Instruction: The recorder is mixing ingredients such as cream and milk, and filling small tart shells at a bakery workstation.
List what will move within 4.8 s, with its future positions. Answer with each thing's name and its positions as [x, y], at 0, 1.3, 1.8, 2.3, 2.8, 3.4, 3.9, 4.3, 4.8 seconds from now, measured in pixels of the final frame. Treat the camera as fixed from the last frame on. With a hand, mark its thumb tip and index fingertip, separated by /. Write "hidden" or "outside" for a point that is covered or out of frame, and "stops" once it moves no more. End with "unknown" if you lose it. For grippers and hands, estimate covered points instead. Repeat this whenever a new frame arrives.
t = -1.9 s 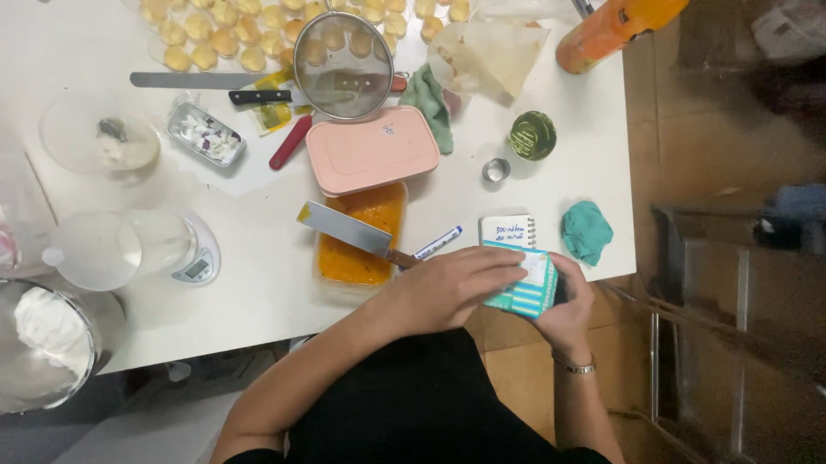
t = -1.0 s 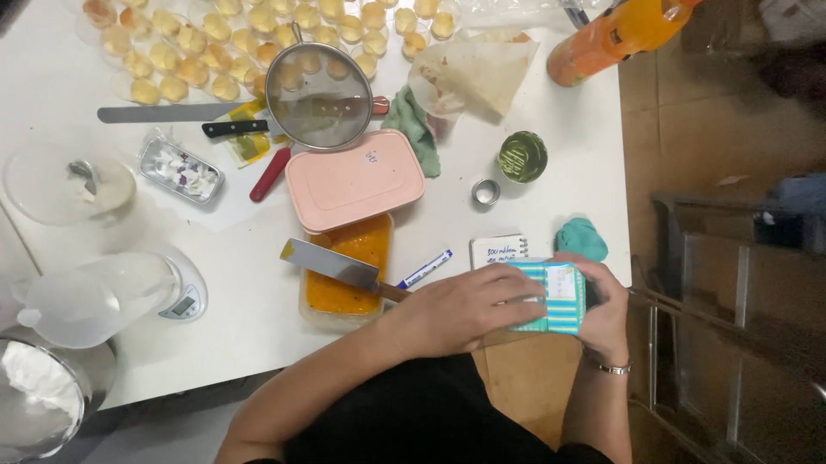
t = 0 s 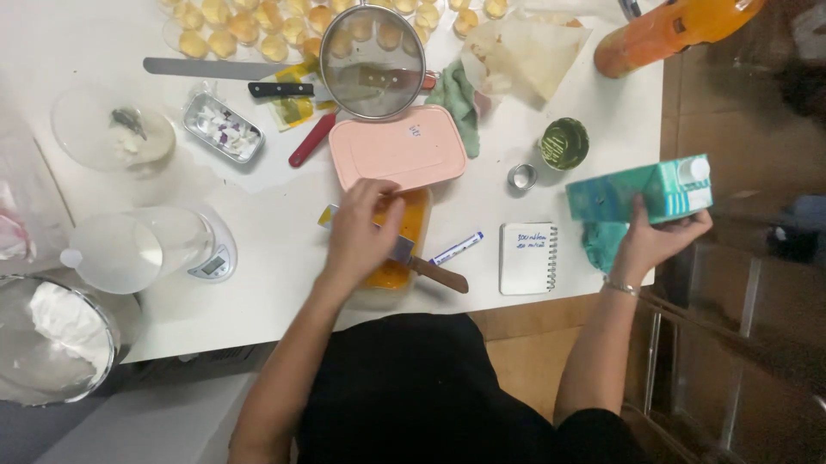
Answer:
pink rectangular lid: [398, 148] [400, 242] [348, 256] stops
metal sieve with red handle: [372, 62] [372, 62] [377, 79] [383, 39] [499, 65] [560, 82] stops
green and pale pink cloth: [457, 107] [457, 107] [457, 107] [441, 112] [448, 135] [451, 128] [453, 155] stops
long knife with reddish wooden handle: [289, 73] [289, 73] [289, 73] [289, 73] [289, 73] [289, 73] [289, 73] [276, 79] [285, 92]
left hand: [399, 204]/[395, 188] [320, 231]/[316, 212] [334, 148]/[326, 128] [336, 130]/[333, 108] [407, 122]/[413, 94] [502, 133]/[505, 105] [283, 108]/[273, 88] [298, 115]/[277, 81] [294, 115]/[286, 90]
right hand: [631, 193]/[686, 195] [465, 178]/[469, 175] [430, 92]/[432, 87] [462, 129]/[479, 97] [505, 128]/[521, 112] [436, 161]/[465, 124] [395, 122]/[400, 117] [387, 101]/[376, 80] [395, 115]/[387, 91]

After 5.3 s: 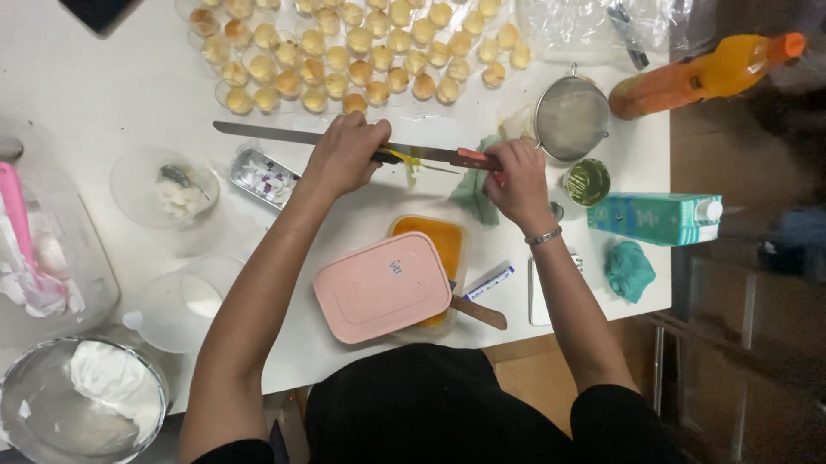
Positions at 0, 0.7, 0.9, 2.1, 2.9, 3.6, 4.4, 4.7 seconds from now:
green and pale pink cloth: [478, 188] [478, 188] [478, 188] [485, 182] [479, 121] [434, 135] [403, 121] [389, 130]
long knife with reddish wooden handle: [364, 144] [547, 99] [632, 69] [601, 26] stops
small black-handled knife with yellow packet: [398, 159] [555, 126] [630, 62] [560, 9] stops
foil tray of white and purple flowers: [265, 179] [265, 179] [265, 179] [265, 179] [265, 177] [267, 192] [268, 199] [258, 197]
left hand: [377, 160]/[377, 145] [551, 105]/[576, 94] [629, 34]/[651, 23] [390, 225]/[380, 208] [288, 203]/[284, 212] [276, 219]/[274, 227] [273, 232]/[269, 244] [264, 231]/[260, 243]
right hand: [489, 177]/[490, 153] [602, 215]/[611, 196] [647, 173]/[661, 157] [502, 168]/[511, 164] [461, 146]/[481, 123] [426, 158]/[430, 125] [393, 149]/[387, 118] [403, 158]/[375, 129]

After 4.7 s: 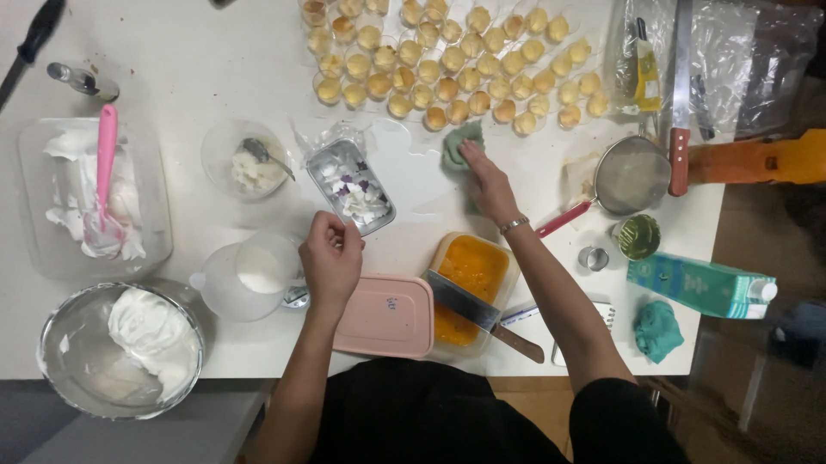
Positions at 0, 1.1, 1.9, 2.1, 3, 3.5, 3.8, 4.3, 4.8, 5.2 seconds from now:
green and pale pink cloth: [462, 146] [463, 146] [402, 156] [373, 132] [355, 154] [344, 131] [384, 156] [373, 151] [344, 170] [324, 184]
foil tray of white and purple flowers: [350, 187] [314, 187] [271, 172] [271, 171] [241, 154] [241, 146] [270, 145] [265, 139] [271, 122] [279, 76]
left hand: [352, 221]/[345, 232] [315, 228]/[308, 239] [281, 215]/[274, 227] [280, 215]/[273, 227] [255, 200]/[246, 214] [252, 190]/[242, 204] [269, 188]/[263, 198] [265, 183]/[258, 193] [262, 162]/[253, 169] [248, 108]/[246, 101]
right hand: [480, 177]/[463, 145] [465, 166]/[466, 136] [434, 180]/[405, 153] [403, 157]/[386, 130] [400, 168]/[363, 143] [364, 143]/[361, 136] [332, 144]/[327, 126] [310, 192]/[302, 176] [314, 211]/[302, 203] [328, 219]/[315, 215]

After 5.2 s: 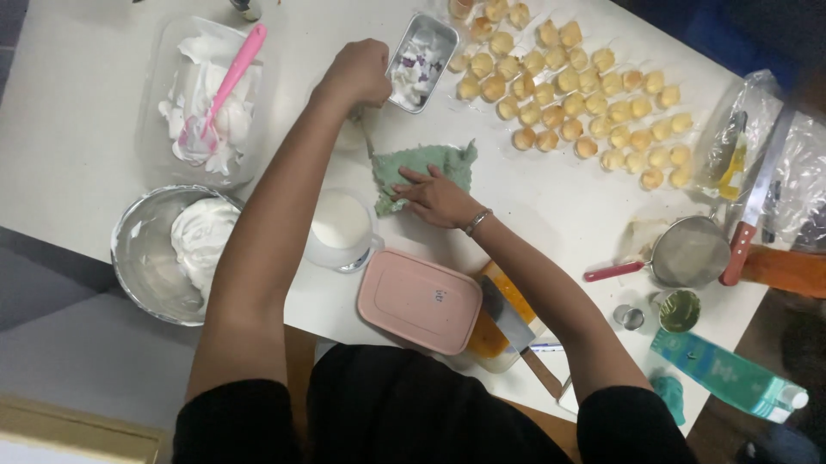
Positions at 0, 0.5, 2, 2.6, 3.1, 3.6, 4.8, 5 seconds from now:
green and pale pink cloth: [421, 174] [425, 182] [371, 116] [342, 127] [385, 135] [431, 136] [448, 175] [452, 175]
foil tray of white and purple flowers: [421, 63] [375, 17] [377, 45] stops
clear round tub of cream with spoon: [350, 113] [350, 113] [261, 60] [270, 71] [315, 89] [319, 97] [324, 98] [326, 106]
left hand: [378, 82]/[378, 75] [337, 41]/[337, 29] [202, 32]/[200, 34] [217, 40]/[215, 41] [271, 66]/[265, 69] [278, 87]/[273, 87] [287, 92]/[277, 86] [306, 95]/[282, 71]
right hand: [407, 207]/[394, 200] [417, 216]/[401, 209] [388, 122]/[377, 81] [330, 170]/[312, 132] [382, 180]/[372, 148] [429, 178]/[421, 145] [471, 204]/[451, 187] [474, 209]/[456, 190]

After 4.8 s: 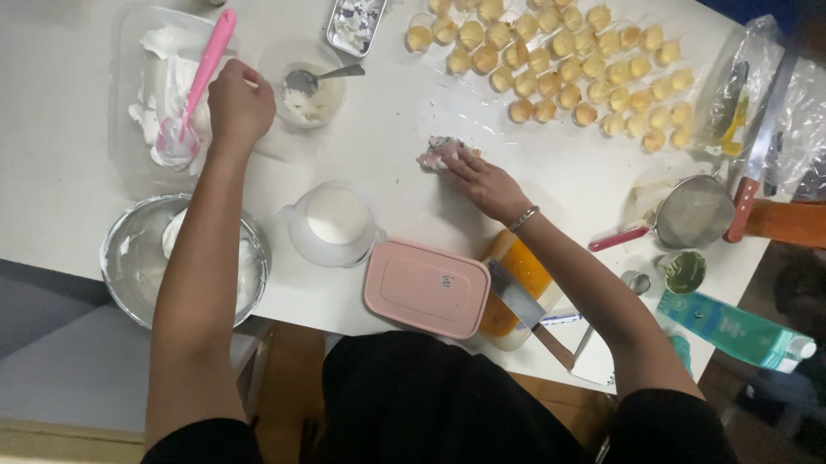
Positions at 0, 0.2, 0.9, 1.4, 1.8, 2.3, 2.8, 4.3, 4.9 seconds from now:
green and pale pink cloth: [441, 156] [447, 156] [499, 174] [503, 175] [524, 142] [493, 167] [500, 163] [437, 110] [474, 129]
left hand: [262, 82]/[250, 77] [284, 86]/[255, 61] [472, 158]/[467, 143] [475, 161]/[480, 154] [489, 151]/[497, 138] [461, 192]/[468, 181] [470, 180]/[478, 162] [452, 123]/[439, 117] [466, 151]/[469, 132]
right hand: [468, 183]/[446, 168] [472, 190]/[452, 171] [534, 181]/[539, 171] [534, 168]/[530, 171] [566, 164]/[563, 160] [540, 200]/[534, 192] [528, 187]/[524, 180] [508, 168]/[503, 151] [535, 182]/[527, 167]

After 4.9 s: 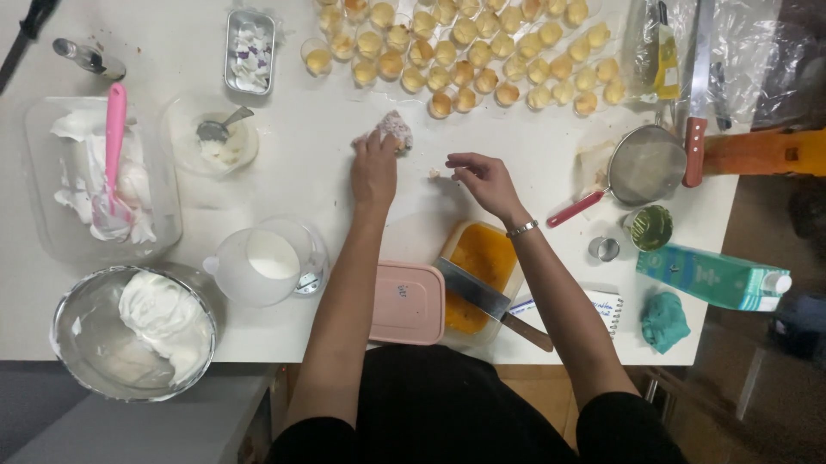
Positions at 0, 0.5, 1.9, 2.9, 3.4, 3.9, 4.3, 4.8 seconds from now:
green and pale pink cloth: [391, 131] [377, 112] [382, 92] [426, 94] [439, 155] [364, 180] [417, 168] [337, 206]
left hand: [389, 154]/[387, 136] [380, 126]/[367, 105] [378, 112]/[375, 83] [420, 113]/[428, 85] [425, 158]/[445, 139] [370, 198]/[361, 177] [417, 186]/[406, 162] [346, 220]/[331, 199]
right hand: [459, 171]/[449, 158] [444, 131]/[440, 127] [432, 118]/[427, 78] [456, 134]/[454, 97] [460, 136]/[455, 102] [492, 168]/[486, 149] [481, 182]/[476, 163] [487, 192]/[481, 175]

